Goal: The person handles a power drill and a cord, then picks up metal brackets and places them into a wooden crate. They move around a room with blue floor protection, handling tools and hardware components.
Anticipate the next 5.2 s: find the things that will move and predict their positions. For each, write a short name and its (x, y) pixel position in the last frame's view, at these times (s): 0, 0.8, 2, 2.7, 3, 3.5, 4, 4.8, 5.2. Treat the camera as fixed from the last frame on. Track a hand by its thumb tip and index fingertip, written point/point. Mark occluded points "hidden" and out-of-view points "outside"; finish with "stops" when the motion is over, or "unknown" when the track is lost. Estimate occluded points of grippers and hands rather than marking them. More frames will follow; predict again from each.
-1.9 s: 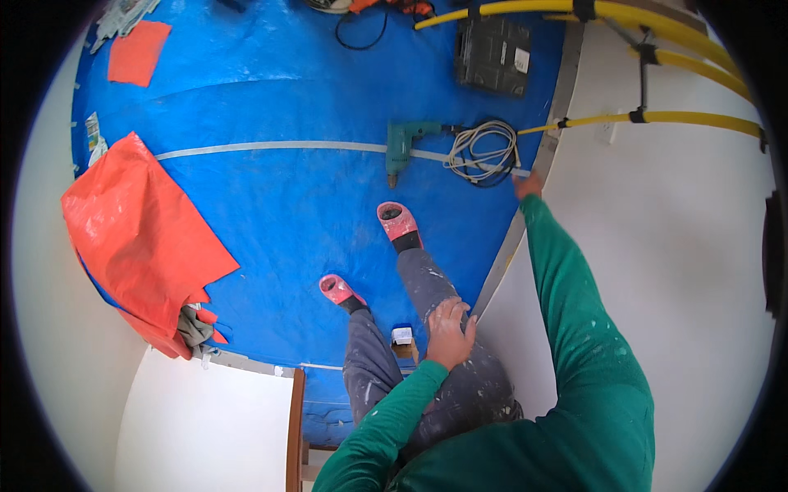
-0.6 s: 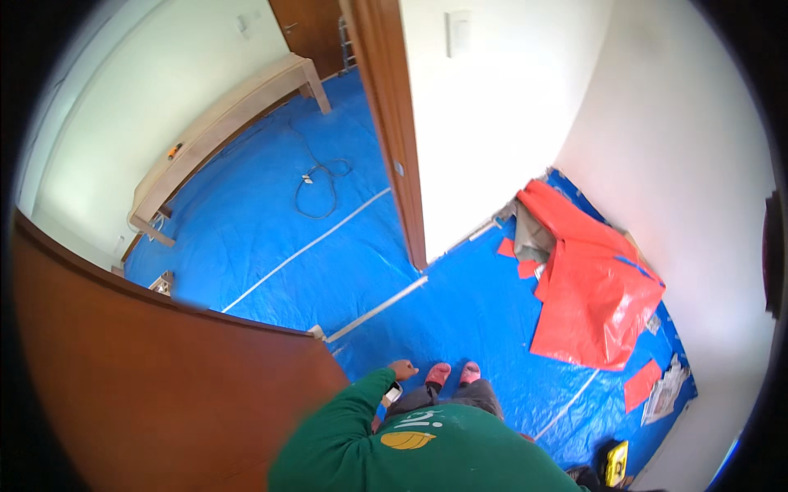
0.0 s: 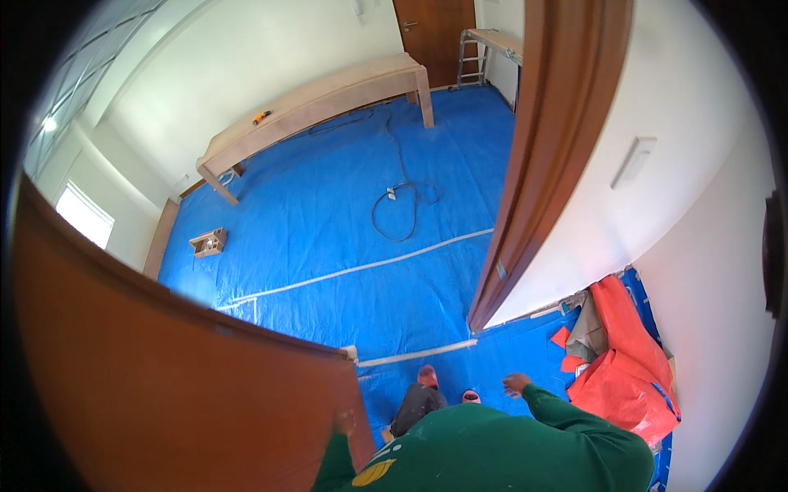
small plywood offcut: hidden hidden hidden (600, 89) (600, 89) (600, 89) (597, 82) (597, 73) (592, 60)
left hand: (348, 408)/(353, 407) (307, 268)/(307, 273) (323, 178)/(322, 176) (422, 102)/(422, 107) (477, 98)/(477, 105) (541, 59)/(539, 63) (572, 74)/(574, 70) (564, 72)/(565, 70) (562, 69)/(561, 68)
right hand: (500, 382)/(501, 382) (445, 283)/(450, 292) (437, 216)/(443, 224) (492, 157)/(497, 170) (510, 139)/(516, 147) (589, 91)/(606, 92) (588, 92)/(604, 96) (588, 92)/(589, 91) (587, 76)/(588, 79)

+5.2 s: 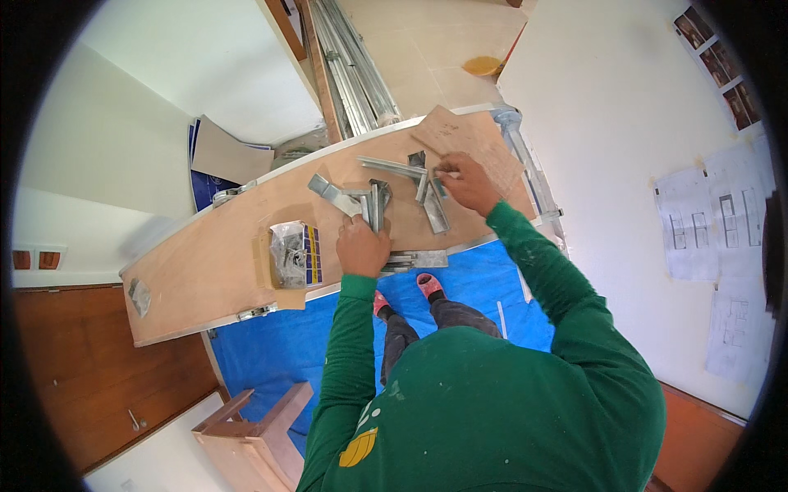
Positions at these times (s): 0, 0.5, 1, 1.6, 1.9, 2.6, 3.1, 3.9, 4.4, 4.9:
large bunch of metal brackets: (371, 212) (365, 219) (354, 216) (346, 237) (380, 235) (344, 264) (365, 335) outside outside outside
small bunch of metal brackets: (422, 182) (415, 181) (414, 176) (397, 158) (394, 175) (386, 171) (398, 133) (267, 369) (304, 485) outside
L-shaped metal bracket: hidden hidden hidden hidden hidden (351, 210) (348, 228) hidden hidden hidden
left hand: (382, 229)/(362, 225) (377, 232)/(358, 226) (361, 225)/(345, 220) (358, 249)/(338, 246) (378, 228)/(368, 221) (359, 255)/(348, 248) (386, 314)/(377, 308) outside outside outside
right hand: (440, 175)/(441, 171) (421, 163)/(424, 159) (424, 154)/(425, 150) (410, 138)/(408, 137) (397, 162)/(398, 158) (395, 150)/(398, 151) (415, 125)/(410, 126) (273, 370)/(272, 367) outside outside

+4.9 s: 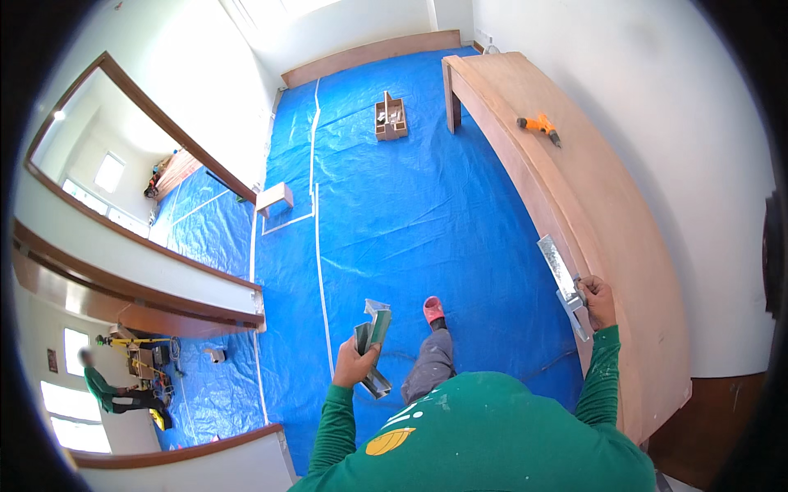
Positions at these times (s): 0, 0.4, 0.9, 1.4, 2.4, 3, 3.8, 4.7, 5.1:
large bunch of metal brackets: (371, 341) (377, 223) (353, 153) (342, 112) (357, 110) (375, 113) (381, 120) (387, 117) (387, 117)
small bunch of metal brackets: (565, 285) (522, 222) (458, 141) (430, 108) (403, 116) (391, 120) (391, 120) hidden hidden
left hand: (378, 345)/(375, 342) (380, 219)/(380, 217) (355, 143)/(355, 146) (344, 102)/(343, 105) (356, 105)/(356, 105) (372, 109)/(371, 108) (380, 114)/(379, 117) (353, 167)/(350, 179) (356, 131)/(354, 139)
right hand: (579, 284)/(579, 286) (531, 211)/(531, 212) (461, 122)/(462, 123) (430, 91)/(431, 92) (402, 102)/(401, 102) (397, 109)/(397, 107) (411, 131)/(412, 133) (451, 118)/(452, 120) (368, 117)/(370, 119)

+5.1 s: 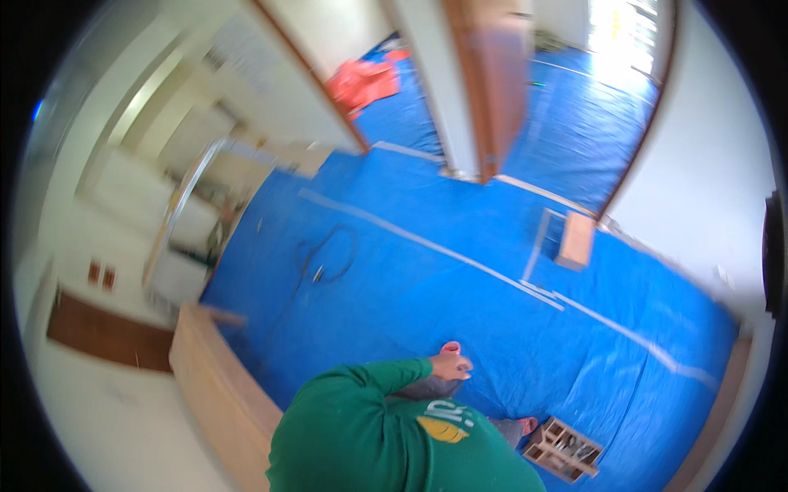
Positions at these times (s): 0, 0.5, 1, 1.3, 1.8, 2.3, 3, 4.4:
open cardboard box of fasteners: hidden (180, 197) (180, 197) (180, 197) (180, 197) (180, 197) (180, 197) (177, 220)
left hand: (463, 378)/(467, 369) (381, 286)/(382, 285) (327, 359)/(325, 360) (315, 333)/(318, 337) (254, 245)/(255, 248) (227, 250)/(238, 248) (188, 215)/(194, 214) (179, 226)/(180, 229)
right hand: (543, 418)/(541, 418) (499, 306)/(499, 310) (405, 167)/(406, 169) (363, 190)/(363, 191) (336, 177)/(339, 181) (234, 159)/(234, 158) (208, 167)/(208, 167) (244, 197)/(246, 198)

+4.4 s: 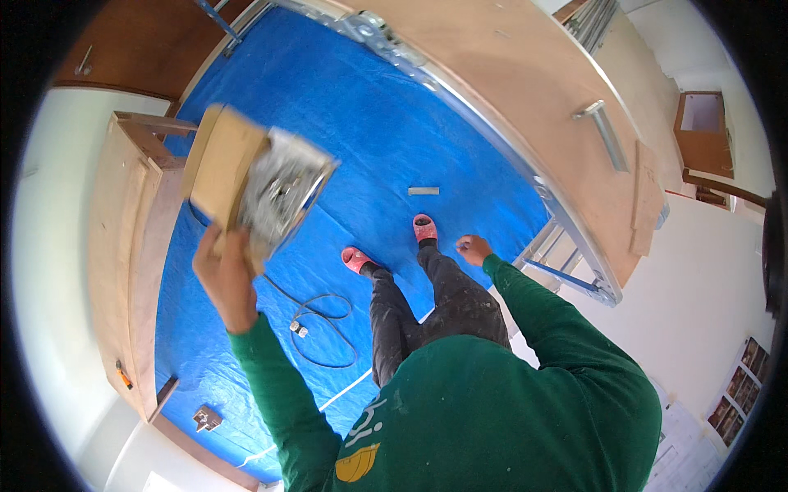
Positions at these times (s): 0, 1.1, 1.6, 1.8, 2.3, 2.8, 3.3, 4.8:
short straight metal channel: (424, 191) (413, 195) (396, 215) (575, 215) (627, 169) (627, 169) (627, 169) (597, 122)
L-shaped metal bracket: (606, 132) (606, 132) (606, 132) (606, 132) (606, 132) (606, 132) (606, 132) (586, 112)
open cardboard box of fasteners: (273, 191) (326, 289) (285, 275) (274, 274) (244, 256) (275, 168) (388, 85) (365, 127)
left hand: (241, 229)/(238, 218) (317, 301)/(315, 297) (280, 297)/(280, 287) (265, 298)/(262, 284) (234, 282)/(232, 269) (252, 208)/(253, 199) (329, 110)/(332, 100) (322, 160)/(323, 151)
right hand: (455, 249)/(456, 245) (408, 195)/(412, 195) (414, 212)/(415, 181) (593, 194)/(614, 156) (596, 143)/(603, 136) (492, 52)/(492, 47) (501, 61)/(493, 38) (591, 142)/(599, 127)

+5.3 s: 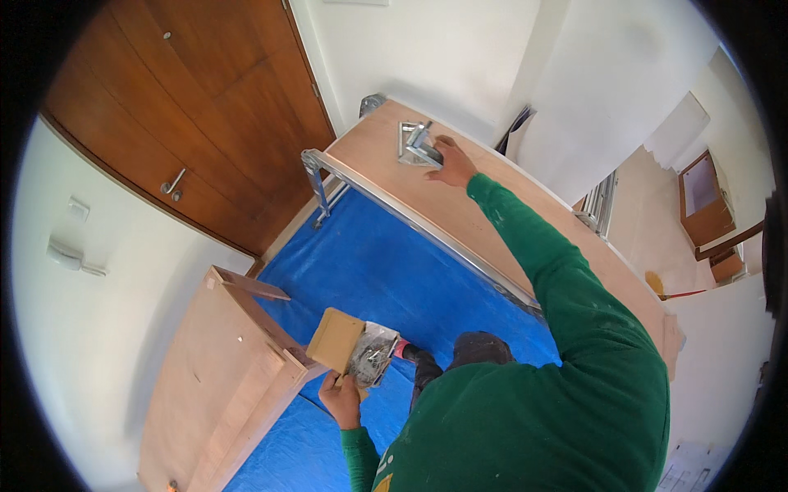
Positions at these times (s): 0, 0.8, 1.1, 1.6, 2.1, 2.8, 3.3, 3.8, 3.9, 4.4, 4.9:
short straight metal channel: (425, 151) (466, 125) (460, 135) (299, 201) (191, 428) outside outside outside outside outside outside
L-shaped metal bracket: (419, 139) (465, 119) (463, 127) (313, 164) (187, 392) outside outside outside outside outside outside
open cardboard box of fasteners: (363, 351) (351, 318) (345, 326) (333, 438) outside outside outside outside outside outside outside
small clear bag of screws: (409, 144) (456, 154) (419, 170) (350, 203) (232, 399) hidden hidden hidden hidden hidden hidden
left hand: (348, 379)/(346, 370) (342, 346)/(340, 339) (339, 360)/(334, 351) (345, 461)/(339, 456) outside outside outside outside outside outside outside
right hand: (427, 173)/(435, 149) (456, 145)/(469, 139) (460, 155)/(469, 137) (326, 197)/(327, 162) (210, 407)/(189, 389) outside outside outside outside outside outside

